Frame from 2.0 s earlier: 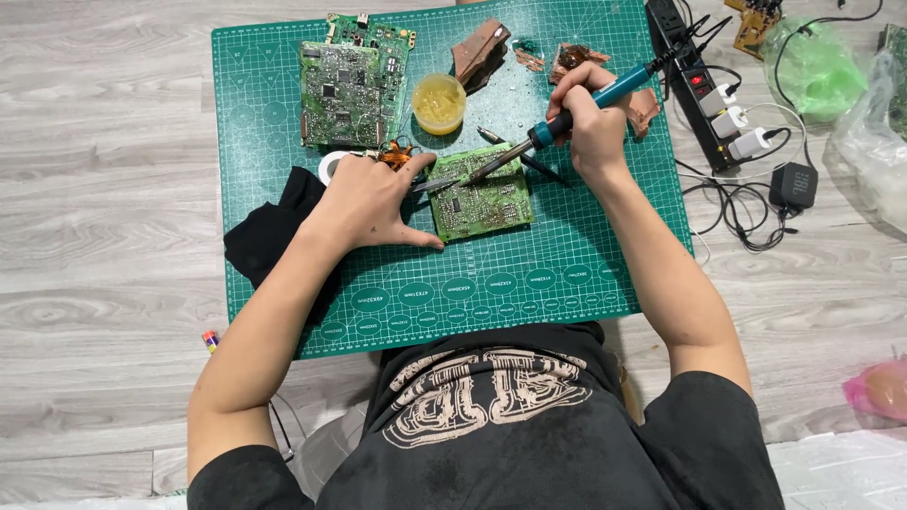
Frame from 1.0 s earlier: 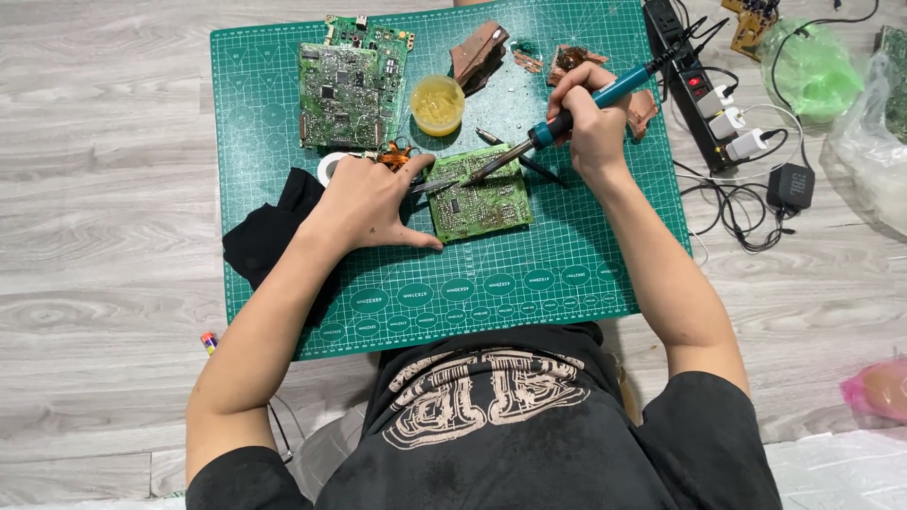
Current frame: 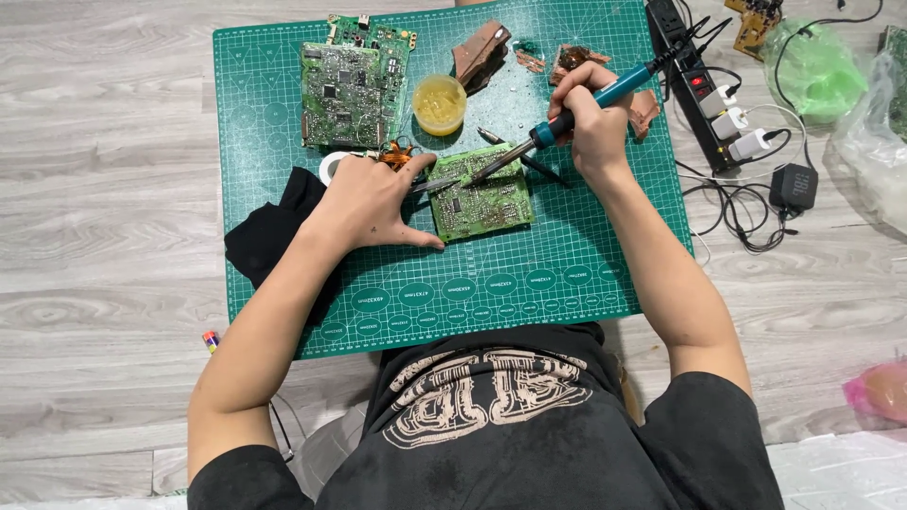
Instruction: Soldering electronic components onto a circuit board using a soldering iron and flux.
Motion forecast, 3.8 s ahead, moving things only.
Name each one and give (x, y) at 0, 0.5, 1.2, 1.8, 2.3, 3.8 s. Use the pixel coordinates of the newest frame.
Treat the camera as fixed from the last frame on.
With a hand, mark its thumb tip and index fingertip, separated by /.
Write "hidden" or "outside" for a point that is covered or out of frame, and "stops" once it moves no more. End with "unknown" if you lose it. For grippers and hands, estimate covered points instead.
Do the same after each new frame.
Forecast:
teal-handled soldering iron: (564, 122) (564, 121) (565, 121) (568, 120) (561, 123) (548, 138)
left hand: (445, 251)/(423, 148) (444, 251)/(423, 147) (444, 252)/(423, 146) (444, 250)/(423, 146) (445, 248)/(424, 144) (424, 177)/(415, 167)
right hand: (567, 93)/(559, 96) (567, 92)/(559, 96) (567, 93)/(560, 95) (568, 91)/(562, 96) (564, 95)/(556, 98) (529, 125)/(534, 134)

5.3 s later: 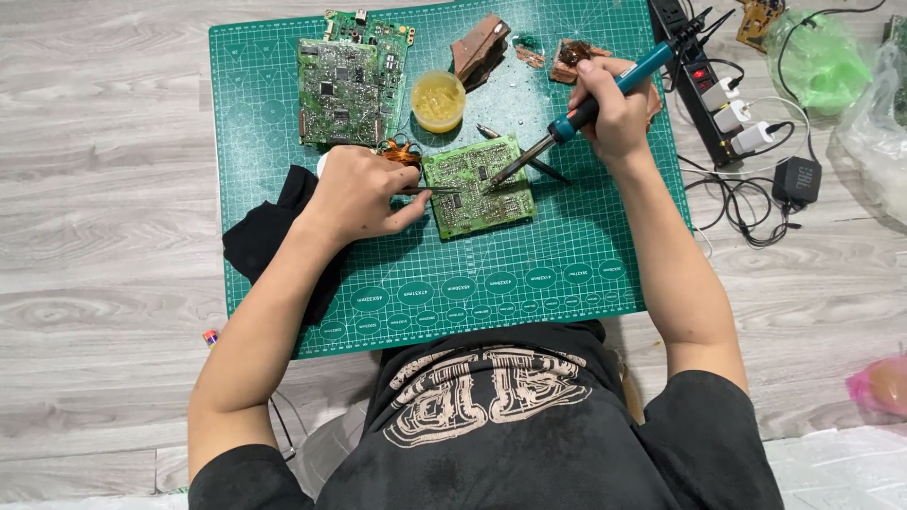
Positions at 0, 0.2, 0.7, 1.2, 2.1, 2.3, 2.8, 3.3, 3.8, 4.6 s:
teal-handled soldering iron: (584, 113) (584, 110) (604, 94) (603, 93) (604, 94) (605, 96) (610, 92) (611, 92) (609, 92) (591, 99)
metal tweezers: (418, 190) (418, 188) (419, 148) (423, 158) (415, 160) (416, 160) (414, 160) (415, 153) (421, 152) (423, 155)
left hand: (423, 189)/(397, 189) (421, 185)/(394, 189) (410, 150)/(409, 145) (416, 153)/(414, 147) (409, 159)/(407, 151) (408, 159)/(406, 153) (406, 160)/(403, 153) (409, 153)/(406, 146) (408, 151)/(416, 146) (411, 152)/(419, 147)
right hand: (588, 66)/(576, 96) (591, 61)/(581, 91) (624, 43)/(609, 73) (624, 43)/(611, 75) (624, 45)/(610, 74) (624, 45)/(608, 73) (637, 43)/(618, 70) (641, 42)/(623, 58) (636, 43)/(619, 63) (609, 50)/(595, 85)

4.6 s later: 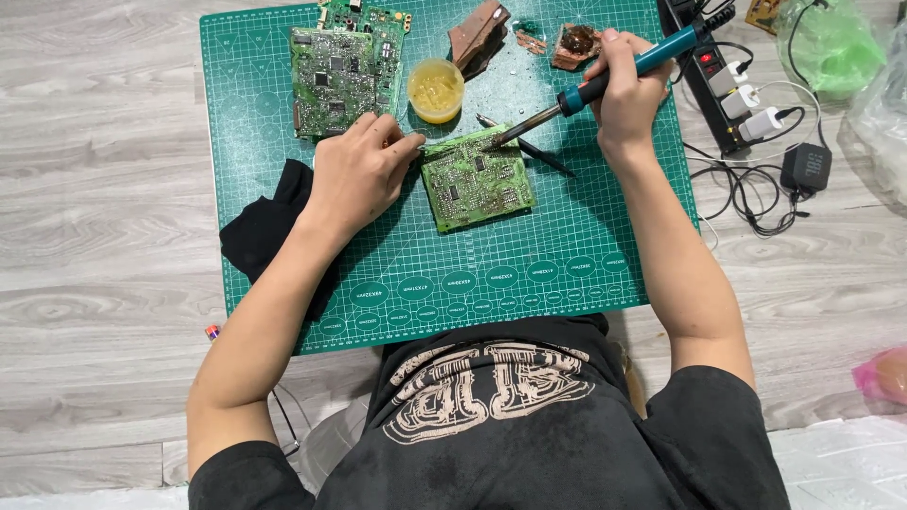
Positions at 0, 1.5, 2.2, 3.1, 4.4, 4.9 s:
teal-handled soldering iron: (595, 86) (610, 88) (617, 86) (617, 83) (617, 84) (610, 81)
metal tweezers: (421, 146) (420, 149) (417, 147) hidden (390, 202) (390, 202)
left hand: (409, 143)/(416, 138) (410, 149)/(409, 139) (406, 147)/(405, 139) (401, 203)/(387, 194) unknown
right hand: (615, 34)/(600, 71) (629, 35)/(616, 66) (640, 29)/(629, 62) (643, 27)/(627, 65) (642, 31)/(624, 69) (639, 22)/(620, 59)

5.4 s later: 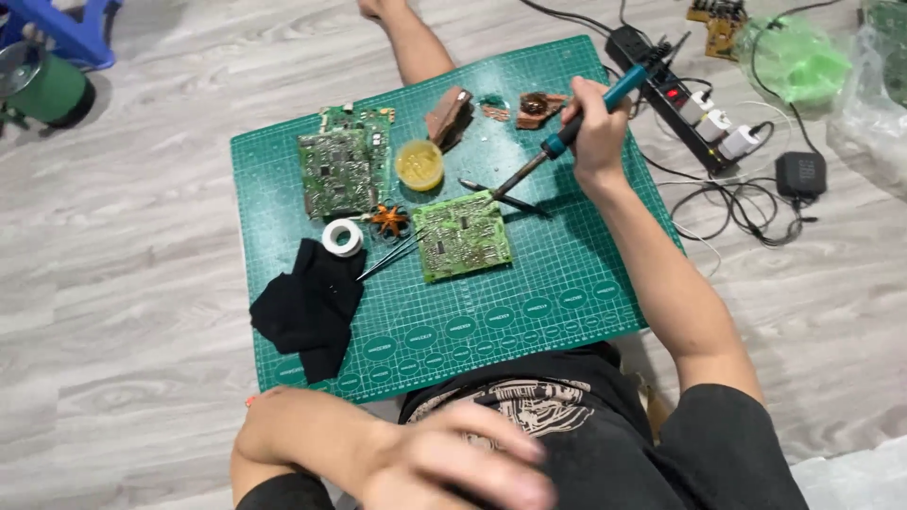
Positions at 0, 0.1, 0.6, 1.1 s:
left hand: (479, 506)/(503, 498) outside/(526, 504) outside/(469, 486) (388, 484)/(411, 485)
right hand: (582, 83)/(572, 105) (588, 85)/(581, 109) (590, 93)/(583, 120) (593, 98)/(584, 122)

